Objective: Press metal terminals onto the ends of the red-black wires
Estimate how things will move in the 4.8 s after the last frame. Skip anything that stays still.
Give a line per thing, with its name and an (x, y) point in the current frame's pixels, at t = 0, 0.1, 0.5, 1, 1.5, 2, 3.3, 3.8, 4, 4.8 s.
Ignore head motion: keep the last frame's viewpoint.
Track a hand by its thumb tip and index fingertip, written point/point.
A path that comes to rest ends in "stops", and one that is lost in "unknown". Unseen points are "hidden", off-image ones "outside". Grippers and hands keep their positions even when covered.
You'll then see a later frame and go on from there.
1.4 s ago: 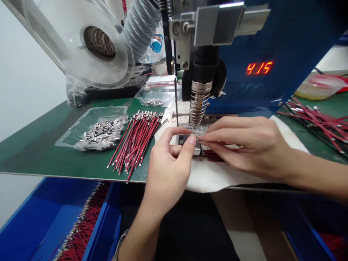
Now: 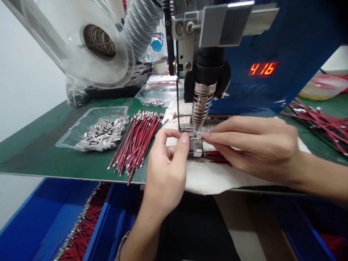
red-black wire: (234, 148) (234, 147) (234, 145) (234, 143) (234, 140) (235, 141) (234, 148) stops
left hand: (187, 133)/(183, 142) (184, 134)/(184, 143) (195, 137)/(183, 140) (201, 136)/(192, 132) (201, 140)/(197, 129) (203, 140)/(198, 129) (203, 136)/(194, 131) (203, 137)/(196, 132) (202, 138)/(195, 132) (200, 136)/(204, 134)

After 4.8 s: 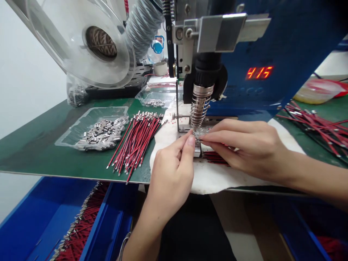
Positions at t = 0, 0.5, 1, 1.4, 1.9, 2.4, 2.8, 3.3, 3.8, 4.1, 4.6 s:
red-black wire: (231, 148) (229, 147) (230, 143) (225, 139) (225, 138) (225, 139) (225, 140) stops
left hand: (198, 136)/(202, 134) (197, 138)/(197, 131) (191, 134)/(202, 144) (190, 140)/(187, 127) (184, 137)/(184, 154) (185, 138)/(178, 167) stops

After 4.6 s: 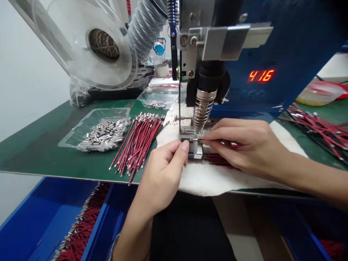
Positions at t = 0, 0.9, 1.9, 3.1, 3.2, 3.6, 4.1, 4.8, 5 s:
red-black wire: (229, 144) (235, 152) (237, 154) (233, 147) (233, 147) (233, 148) (231, 148) (231, 147) (234, 147)
metal terminal: (194, 139) (195, 147) (196, 148) (197, 146) (196, 145) (195, 146) (196, 145) (196, 146) (199, 146)
right hand: (209, 140)/(202, 146) (213, 143)/(207, 149) (213, 145)/(206, 154) (213, 141)/(209, 149) (212, 142)/(208, 149) (212, 144)/(205, 153) (212, 143)/(208, 148) (211, 142)/(208, 147) (216, 138)/(212, 147)

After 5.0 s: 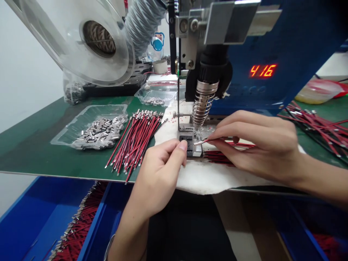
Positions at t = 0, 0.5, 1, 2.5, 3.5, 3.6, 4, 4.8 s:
red-black wire: (234, 144) (241, 147) (242, 151) (243, 154) (244, 156) (244, 156) (240, 155) (237, 151)
metal terminal: (198, 144) (202, 149) (201, 152) (200, 150) (203, 157) (202, 157) (202, 157) (197, 145)
left hand: (184, 143)/(181, 169) (184, 144)/(182, 168) (185, 145)/(184, 169) (187, 147)/(185, 171) (187, 144)/(185, 169) (187, 145)/(185, 170) (187, 145)/(185, 170) (206, 154)/(186, 172)
right hand: (216, 135)/(211, 144) (219, 138)/(218, 147) (217, 142)/(213, 152) (217, 142)/(211, 153) (218, 144)/(216, 152) (218, 145)/(215, 153) (219, 145)/(214, 149) (216, 142)/(209, 145)

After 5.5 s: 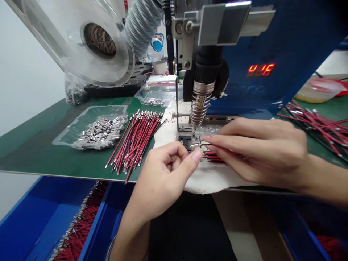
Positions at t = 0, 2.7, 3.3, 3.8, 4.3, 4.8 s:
red-black wire: (234, 152) (137, 116) (123, 127) hidden hidden hidden
metal terminal: (195, 146) (147, 99) (127, 107) hidden hidden hidden
red-black wire: hidden (239, 143) (233, 144) (233, 143) (230, 145) (230, 145)
left hand: (204, 154)/(188, 171) (129, 126)/(120, 138) (117, 136)/(108, 146) (120, 118)/(108, 133) (109, 118)/(112, 119) (112, 119)/(113, 121)

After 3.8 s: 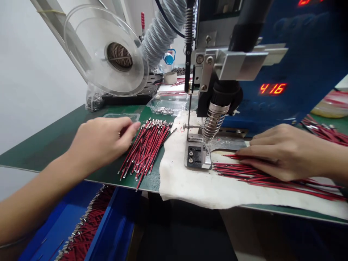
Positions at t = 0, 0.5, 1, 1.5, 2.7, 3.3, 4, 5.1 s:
red-black wire: (245, 157) (242, 159) (242, 160) (243, 159) (243, 159) (243, 160) (244, 160) (228, 149)
left hand: (135, 127)/(124, 140) (124, 126)/(127, 127) (127, 126)/(127, 127) (128, 127)/(128, 129) (132, 123)/(126, 131) (124, 126)/(124, 123) (189, 124)/(180, 137) (202, 138)/(202, 142)
right hand: (245, 158)/(237, 159) (242, 155)/(240, 160) (241, 153)/(236, 158) (238, 154)/(234, 158) (238, 157)/(234, 159) (237, 157)/(234, 159) (240, 154)/(231, 159) (218, 142)/(219, 150)

